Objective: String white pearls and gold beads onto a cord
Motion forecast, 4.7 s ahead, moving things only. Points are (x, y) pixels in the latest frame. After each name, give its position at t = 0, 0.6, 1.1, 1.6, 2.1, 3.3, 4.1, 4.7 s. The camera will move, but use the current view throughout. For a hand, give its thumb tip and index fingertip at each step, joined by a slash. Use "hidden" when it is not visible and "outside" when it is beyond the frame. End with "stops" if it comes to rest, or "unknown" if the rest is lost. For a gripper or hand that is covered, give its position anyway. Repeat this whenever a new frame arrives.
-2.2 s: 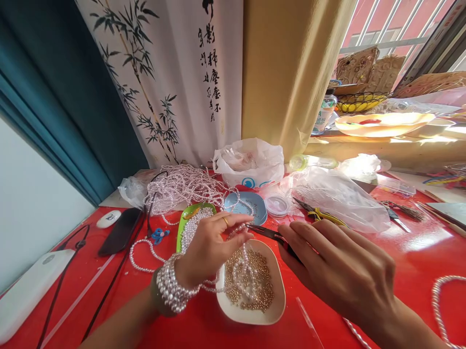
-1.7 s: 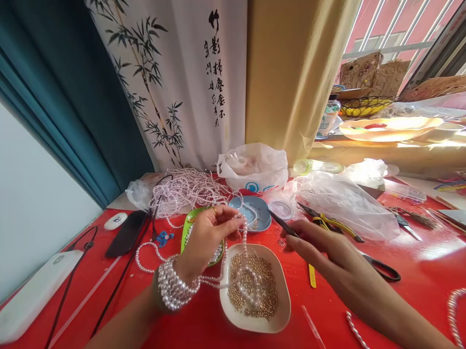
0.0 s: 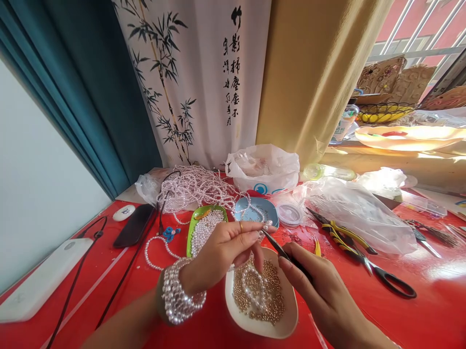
black-handled pliers: (282, 252) (279, 254) (282, 264) (282, 254) (288, 250) (287, 242) (316, 253) (327, 262)
long pearl necklace: (251, 244) (248, 244) (251, 245) (247, 244) (260, 231) (255, 229) (235, 232) (179, 73)
left hand: (260, 232)/(276, 228) (260, 230)/(280, 229) (262, 234)/(285, 232) (258, 230)/(274, 231) (261, 238)/(267, 252) (258, 233)/(263, 236) (239, 182)/(229, 208) unknown
right hand: (280, 259)/(288, 280) (285, 256)/(269, 258) (286, 259)/(284, 289) (284, 259)/(277, 267) (294, 259)/(285, 259) (294, 248)/(285, 246) (305, 254)/(309, 237) (250, 222)/(237, 234)

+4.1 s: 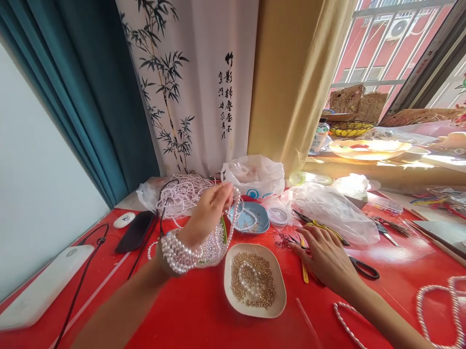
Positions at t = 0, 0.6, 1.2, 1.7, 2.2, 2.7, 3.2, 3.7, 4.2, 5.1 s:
black-handled pliers: (300, 246) (309, 253) stops
long pearl necklace: (233, 221) (204, 121) (405, 271) (446, 337) (465, 319) (408, 293) (402, 292) (406, 295) (402, 296) (400, 297)
right hand: (290, 245)/(293, 232) (244, 213)/(234, 224) outside/(458, 266) unknown

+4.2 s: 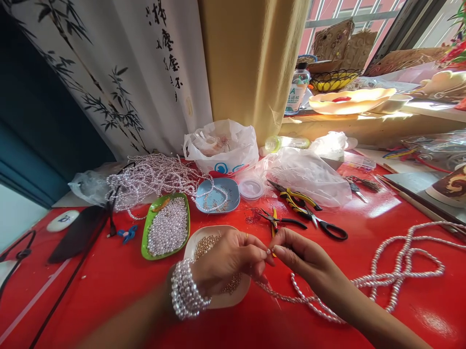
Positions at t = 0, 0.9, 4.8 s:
long pearl necklace: (380, 277) (374, 278) (437, 273)
long pearl necklace: (392, 289) (392, 289) (439, 301)
left hand: (266, 255)/(269, 259) (266, 260)/(269, 266) outside
right hand: (274, 245)/(274, 259) (272, 246)/(274, 259) (435, 168)/(434, 167)

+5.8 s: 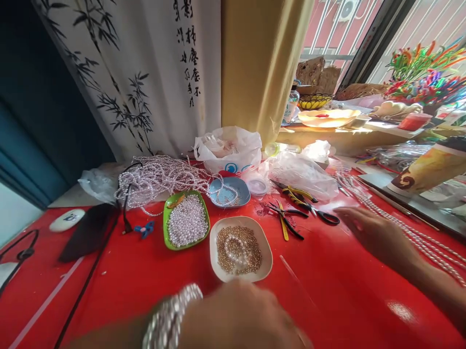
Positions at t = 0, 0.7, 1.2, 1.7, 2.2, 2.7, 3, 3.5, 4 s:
short pearl bracelet: (235, 249) (235, 249) (235, 249) (243, 247) (241, 218) (242, 227) (256, 233) (246, 234) hidden
left hand: outside (221, 238)/(231, 238) (235, 212)/(236, 208) (256, 244)/(255, 242) (246, 209)/(246, 210) (248, 216)/(245, 222) (261, 237)/(256, 231) (257, 218)/(252, 223) (264, 252)/(251, 218)
right hand: (344, 218)/(334, 214) (245, 236)/(233, 227) (262, 198)/(256, 195) (298, 176)/(296, 174) (246, 217)/(240, 219) (250, 217)/(252, 222) (266, 232)/(262, 234) (256, 219)/(262, 223) (280, 180)/(276, 183)

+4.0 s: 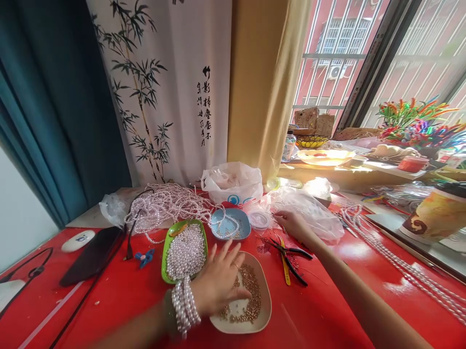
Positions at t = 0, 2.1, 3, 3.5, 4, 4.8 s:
round spool of clear cord: (259, 219) (259, 219) (263, 224) (272, 239) stops
left hand: (257, 294)/(247, 254) (209, 171)/(211, 173) (249, 223)/(253, 220) (250, 218)/(249, 221) (251, 217)/(252, 205) (248, 212)/(249, 212)
right hand: (277, 216)/(274, 218) (241, 180)/(238, 176) (271, 232)/(264, 226) (273, 217)/(269, 221) (258, 211)/(258, 212) (259, 219)/(257, 217)

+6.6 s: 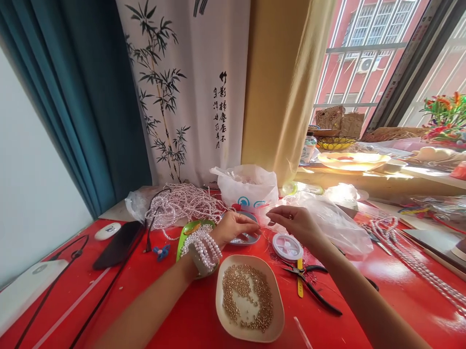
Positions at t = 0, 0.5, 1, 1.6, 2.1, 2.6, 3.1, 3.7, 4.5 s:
short pearl bracelet: hidden hidden hidden hidden (272, 241) (289, 230) (278, 228) (267, 228) (272, 244)
left hand: (261, 227)/(260, 229) (259, 225)/(259, 226) (262, 230)/(256, 229) (264, 242)/(270, 239) (271, 246)/(275, 248) (274, 249)/(271, 250) (278, 247)/(276, 247) (276, 237)/(273, 233) (277, 241)/(272, 227)
right hand: (268, 214)/(265, 218) (266, 216)/(264, 220) (267, 228)/(263, 227) (276, 238)/(275, 242) (275, 229)/(272, 232) (282, 200)/(281, 212) (277, 207)/(269, 209) (271, 219)/(261, 209) (278, 189)/(274, 189)

